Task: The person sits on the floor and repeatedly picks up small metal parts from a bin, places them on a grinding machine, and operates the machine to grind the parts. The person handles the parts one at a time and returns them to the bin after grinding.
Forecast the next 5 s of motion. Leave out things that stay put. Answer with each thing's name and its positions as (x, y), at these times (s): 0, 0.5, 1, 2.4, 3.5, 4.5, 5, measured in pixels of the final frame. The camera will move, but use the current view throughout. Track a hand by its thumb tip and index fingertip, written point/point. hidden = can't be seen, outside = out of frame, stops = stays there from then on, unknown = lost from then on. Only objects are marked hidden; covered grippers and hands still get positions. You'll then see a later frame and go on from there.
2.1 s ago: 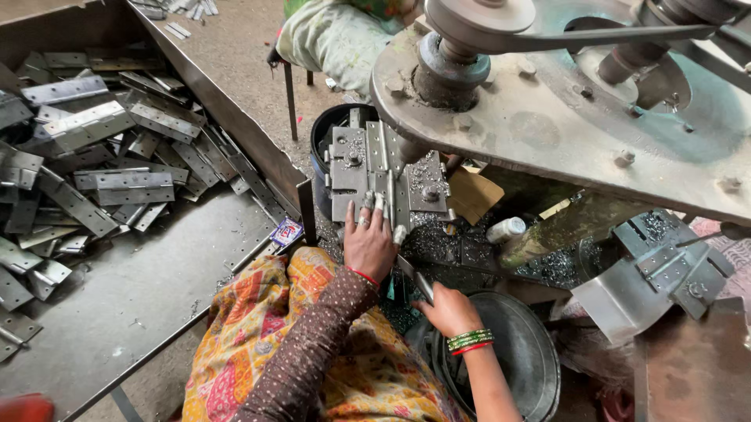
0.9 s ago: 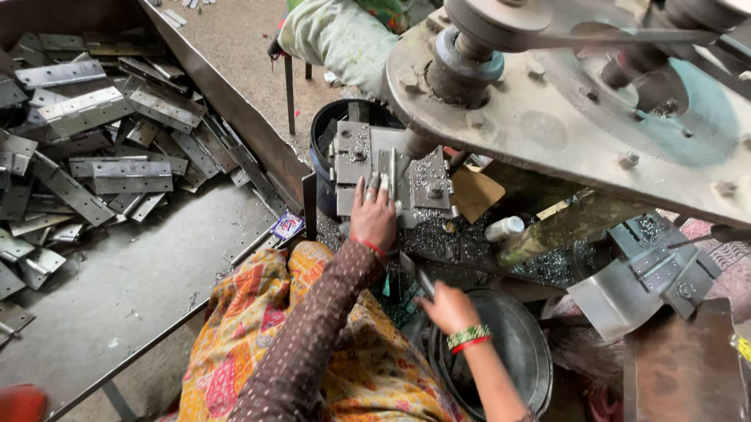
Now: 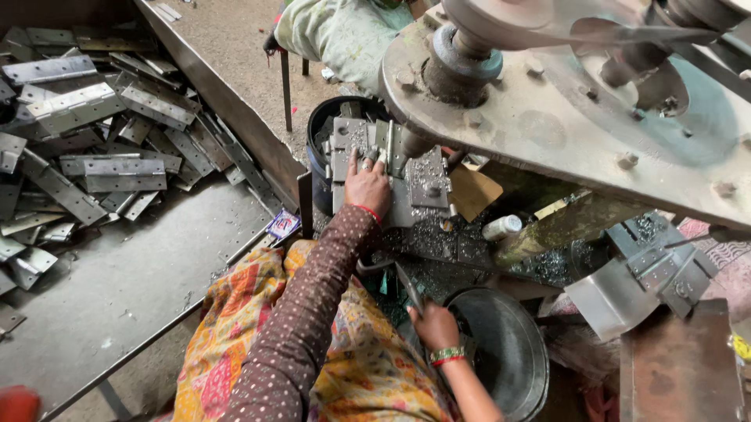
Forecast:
metal machine lever: (406, 282) (418, 275) (418, 273) (409, 286) (410, 280) (416, 273) (402, 285)
steel hinge: (390, 149) (395, 222) (360, 197) (390, 197) (388, 174) (389, 159) (383, 153)
left hand: (383, 180)/(381, 181) (394, 249)/(394, 232) (393, 203)/(393, 197) (393, 208)/(386, 192) (383, 208)/(380, 202) (390, 201)/(384, 201) (378, 203)/(378, 204)
right hand: (409, 308)/(421, 313) (430, 276)/(442, 272) (431, 276)/(443, 273) (412, 307)/(426, 303) (409, 304)/(424, 304) (416, 300)/(437, 301) (406, 313)/(427, 312)

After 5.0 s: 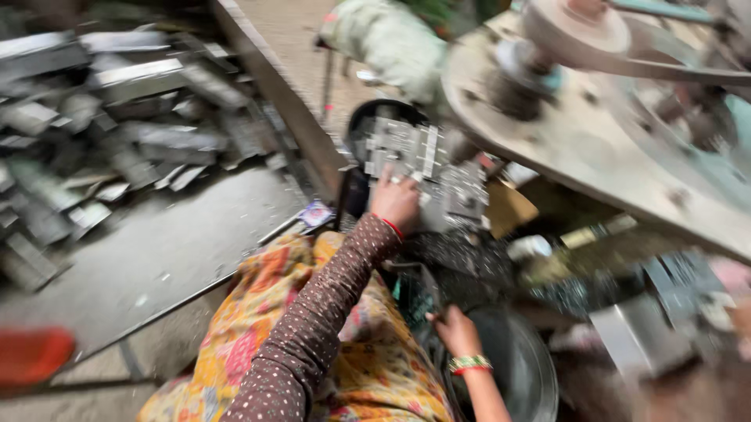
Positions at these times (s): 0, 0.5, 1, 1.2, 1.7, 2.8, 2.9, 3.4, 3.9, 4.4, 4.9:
metal machine lever: (427, 285) (438, 256) (442, 263) (440, 264) (444, 266) (435, 280) (439, 273) (435, 281) stops
steel hinge: (178, 144) (178, 144) (167, 144) (197, 183) (385, 170) (428, 192) (427, 195) (427, 180) (433, 165) (432, 151) (433, 149)
left hand: (417, 199)/(416, 201) (202, 173)/(194, 147) (155, 141)/(159, 131) (177, 182)/(182, 174) (371, 201)/(379, 179) (424, 218)/(422, 206) (422, 219)/(421, 204) (423, 211)/(420, 199) (426, 193)/(425, 188) (425, 178)/(423, 180) (424, 179)/(421, 181)
right hand: (428, 312)/(448, 315) (448, 285)/(464, 272) (449, 289)/(464, 281) (443, 285)/(460, 279) (447, 289)/(466, 290) (433, 305)/(448, 304) (441, 298)/(458, 297) (430, 304)/(448, 309) (428, 308)/(444, 314) (434, 302)/(454, 309) (433, 304)/(451, 308)

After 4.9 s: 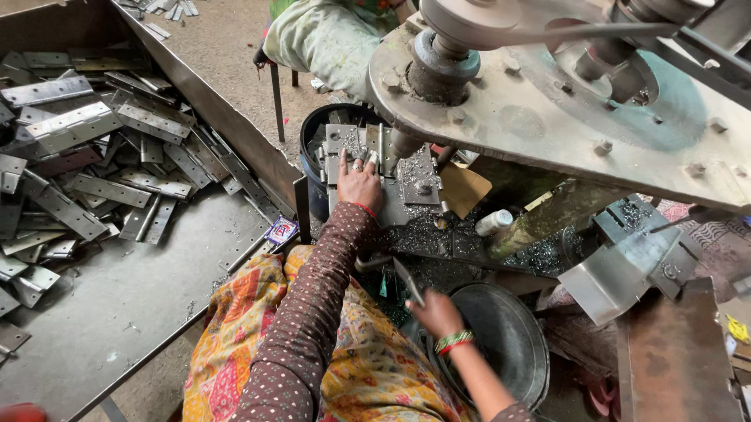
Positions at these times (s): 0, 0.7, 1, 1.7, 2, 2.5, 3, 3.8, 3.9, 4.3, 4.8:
metal machine lever: (406, 279) (423, 266) (413, 264) (413, 267) (410, 270) (410, 272) (406, 276) (410, 270) (407, 279) stops
steel hinge: (381, 151) (395, 215) (392, 210) (380, 213) (384, 194) (383, 194) (377, 181) (382, 169) (382, 166) (383, 168) (378, 147)
left hand: (374, 182)/(372, 185) (395, 241)/(394, 225) (398, 219)/(395, 217) (392, 239)/(373, 208) (395, 221)/(377, 193) (378, 220)/(377, 205) (377, 205)/(369, 198) (381, 198)/(375, 183) (383, 194)/(376, 179) (380, 200)/(376, 194) (378, 196)/(378, 194)
right hand: (407, 303)/(426, 302) (433, 261)/(445, 255) (431, 263)/(443, 257) (430, 267)/(440, 264) (415, 287)/(431, 276) (414, 298)/(431, 290) (407, 300)/(427, 296) (412, 296)/(431, 295) (409, 301)/(426, 298) (413, 301)/(432, 297) (417, 307)/(433, 298)

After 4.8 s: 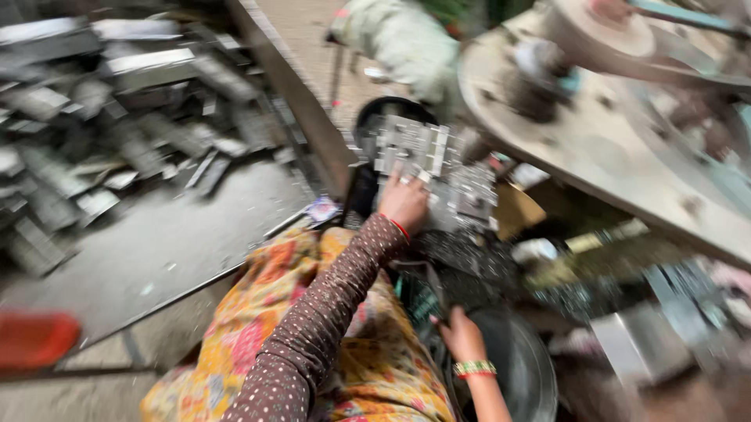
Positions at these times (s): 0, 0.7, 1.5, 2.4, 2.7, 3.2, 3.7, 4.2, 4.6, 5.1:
metal machine lever: (435, 287) (452, 274) (445, 278) (444, 280) (439, 285) (440, 287) (432, 294) (432, 288) (441, 282) (440, 284)
steel hinge: (207, 172) (191, 169) (344, 194) (446, 199) (448, 196) (440, 186) (438, 189) (438, 171) (440, 163) (441, 163)
left hand: (425, 198)/(425, 197) (189, 173)/(169, 156) (324, 216)/(320, 193) (432, 226)/(427, 210) (431, 228)/(426, 217) (426, 212)/(421, 203) (426, 215)/(421, 200) (429, 198)/(424, 190) (425, 195)/(420, 198) (422, 197)/(416, 202)
right hand: (435, 316)/(453, 311) (453, 302)/(464, 296) (446, 303)/(463, 303) (442, 306)/(460, 308) (437, 311)/(453, 314) (434, 314)/(453, 318) (431, 316)/(444, 318) (431, 311)/(448, 312) (438, 308)/(459, 311) (438, 302)/(454, 308)

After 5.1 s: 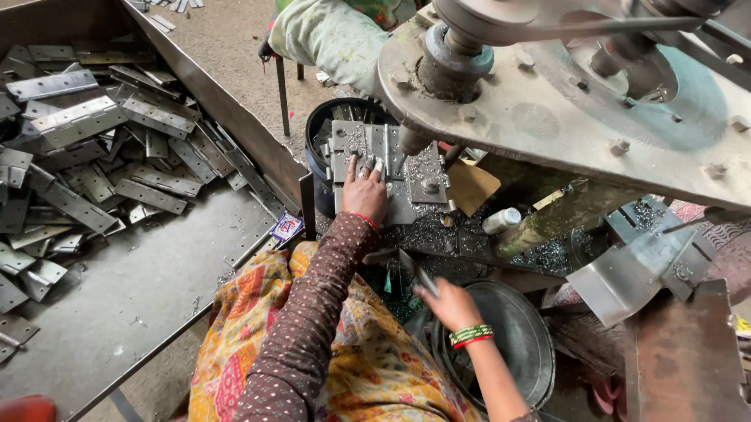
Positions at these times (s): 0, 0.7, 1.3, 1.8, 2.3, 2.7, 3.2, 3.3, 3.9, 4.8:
steel hinge: (386, 154) (405, 193) (385, 201) (392, 188) (387, 187) (386, 191) (386, 181) (387, 175) (391, 162) (386, 140)
left hand: (379, 190)/(375, 196) (400, 212)/(400, 207) (383, 224)/(361, 194) (397, 217)/(384, 196) (387, 209)/(380, 191) (385, 224)/(377, 208) (382, 200)/(378, 191) (383, 201)/(377, 194) (389, 188)/(384, 179) (384, 186)/(384, 182)
right hand: (419, 289)/(437, 292) (439, 265)/(452, 260) (437, 268)/(451, 264) (413, 299)/(434, 299) (419, 293)/(437, 290) (416, 292)/(437, 292) (415, 292)/(436, 291) (415, 293)/(435, 292) (419, 290)/(438, 290) (415, 302)/(430, 305)

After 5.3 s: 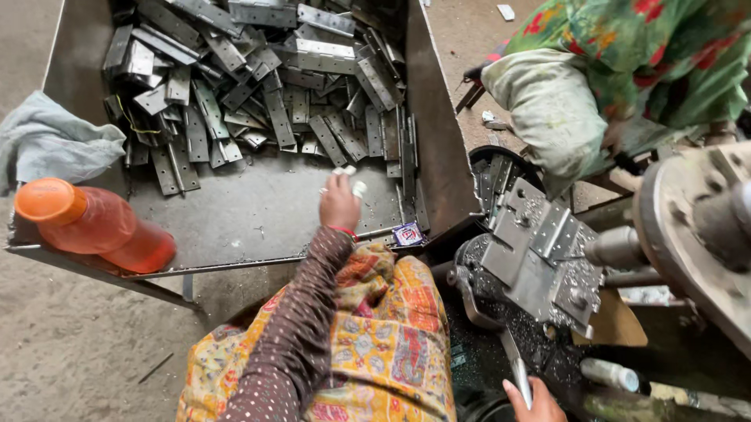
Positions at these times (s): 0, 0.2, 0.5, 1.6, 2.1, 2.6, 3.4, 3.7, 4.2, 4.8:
metal machine lever: (510, 349) (515, 352) (517, 358) (517, 363) (519, 358) (496, 367) (499, 366) (514, 361) stops
steel hinge: (554, 234) (554, 234) (554, 234) (554, 234) (554, 234) (568, 228) hidden hidden hidden hidden
steel hinge: (278, 111) (278, 111) (278, 111) (513, 264) (530, 291) (537, 275) (545, 262) (548, 256) (550, 252) (560, 241)
left hand: (359, 191)/(349, 173) (319, 142)/(294, 123) (288, 133)/(268, 109) (495, 300)/(518, 266) (534, 327)/(537, 294) (534, 304)/(539, 277) (533, 289)/(535, 275) (536, 287)/(531, 275) (537, 284)/(537, 271) (540, 273)/(536, 269)
right hand: (507, 381)/(526, 376) (504, 379)/(522, 377) (506, 379)/(519, 380) (506, 387)/(525, 394) (507, 384)/(531, 394) (487, 388)/(501, 395) (485, 391)/(497, 404) (499, 388)/(517, 401) stops

